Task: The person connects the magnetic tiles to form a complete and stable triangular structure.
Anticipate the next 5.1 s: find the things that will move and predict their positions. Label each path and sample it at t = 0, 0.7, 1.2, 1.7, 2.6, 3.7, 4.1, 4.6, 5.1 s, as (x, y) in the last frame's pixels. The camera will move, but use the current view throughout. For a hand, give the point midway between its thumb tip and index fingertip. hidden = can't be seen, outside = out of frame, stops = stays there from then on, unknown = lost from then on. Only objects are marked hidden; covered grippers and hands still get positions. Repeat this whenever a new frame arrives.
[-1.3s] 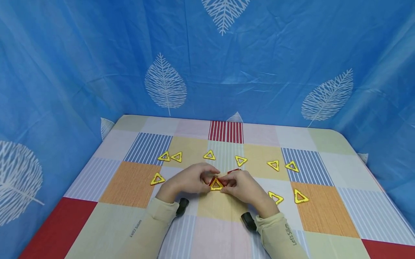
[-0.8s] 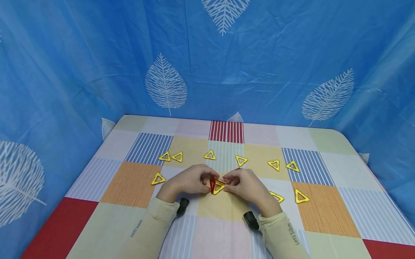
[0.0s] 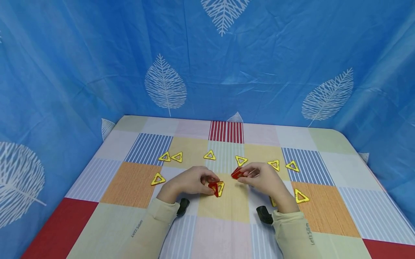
yellow and red triangle tile: (274, 165) (274, 165) (274, 165) (275, 165) (272, 162) (239, 179) (230, 187) (223, 187) (222, 186)
right hand: (241, 177) (268, 166) (278, 167) (280, 169) (277, 161) (244, 177) (233, 185) (224, 187) (220, 188)

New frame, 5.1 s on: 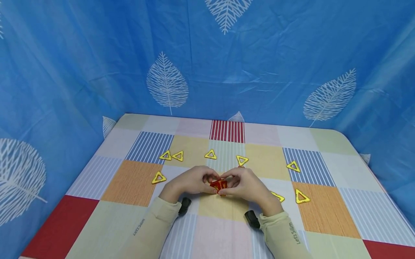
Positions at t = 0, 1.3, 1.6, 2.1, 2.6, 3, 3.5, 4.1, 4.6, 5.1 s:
partly built red and yellow tile pyramid: (219, 186) (227, 172) stops
yellow and red triangle tile: (223, 185) (233, 171) (233, 171) (234, 171) (233, 171) (233, 172) (234, 171) hidden hidden hidden
yellow and red triangle tile: (211, 155) (211, 155) (211, 155) (211, 155) (213, 158) (210, 172) (217, 188) stops
left hand: (220, 187) (217, 175) (215, 166) (215, 154) (214, 157) (212, 172) (219, 189) (217, 189) (215, 189) (207, 184)
right hand: (221, 187) (229, 173) (230, 173) (230, 173) (230, 173) (230, 173) (231, 173) (226, 183) (219, 191) (217, 191)

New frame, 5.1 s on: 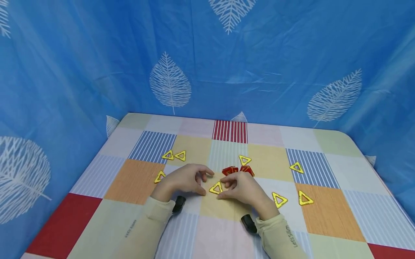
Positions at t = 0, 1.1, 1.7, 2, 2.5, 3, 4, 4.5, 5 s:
yellow and red triangle tile: (160, 177) (162, 177) (167, 172) (177, 175) (198, 181) (207, 182) (215, 185) stops
left hand: (210, 184) (164, 177) (170, 172) (180, 175) (201, 180) (211, 181) (218, 187) stops
right hand: (219, 191) (220, 191) (219, 191) (219, 191) (220, 191) (219, 191) (220, 191) (225, 193) (259, 190)

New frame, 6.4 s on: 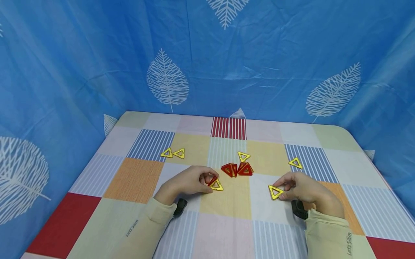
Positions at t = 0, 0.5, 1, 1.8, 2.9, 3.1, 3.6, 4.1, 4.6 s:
yellow and red triangle tile: (275, 192) (270, 184) (255, 187) (237, 188) (222, 183) stops
right hand: (278, 194) (273, 187) (258, 189) (237, 188) (223, 184) (223, 184) (223, 184) (223, 190) (222, 189)

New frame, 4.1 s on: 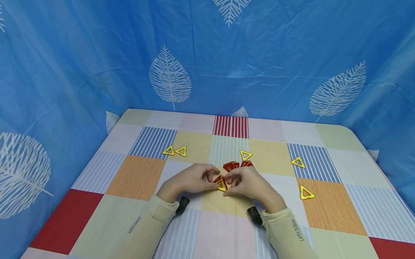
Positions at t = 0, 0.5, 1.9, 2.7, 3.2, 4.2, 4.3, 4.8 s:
yellow and red triangle tile: (306, 194) (306, 194) (306, 194) (306, 194) (306, 194) (264, 186) (260, 186) (240, 188)
right hand: (225, 189) (224, 188) (248, 182) (308, 193) (311, 195) (268, 188) (263, 189) (242, 190)

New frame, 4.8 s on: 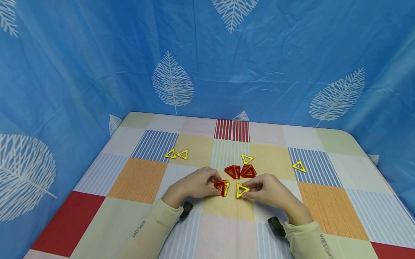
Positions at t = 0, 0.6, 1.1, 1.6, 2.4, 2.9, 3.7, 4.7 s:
yellow and red triangle tile: (220, 187) (220, 187) (220, 187) (220, 188) (221, 187) (220, 187) (220, 186) (229, 187)
yellow and red triangle tile: (242, 191) (232, 189) (228, 186) (227, 186) (226, 185) (226, 185) (226, 185) (234, 187)
yellow and red triangle tile: (183, 155) (183, 155) (183, 155) (183, 155) (183, 155) (183, 155) (187, 159) (215, 182)
left hand: (222, 189) (222, 189) (223, 189) (226, 188) (220, 184) (194, 158) (189, 158) (217, 183)
right hand: (243, 193) (234, 191) (228, 190) (230, 192) (228, 193) (228, 194) (227, 193) (237, 193)

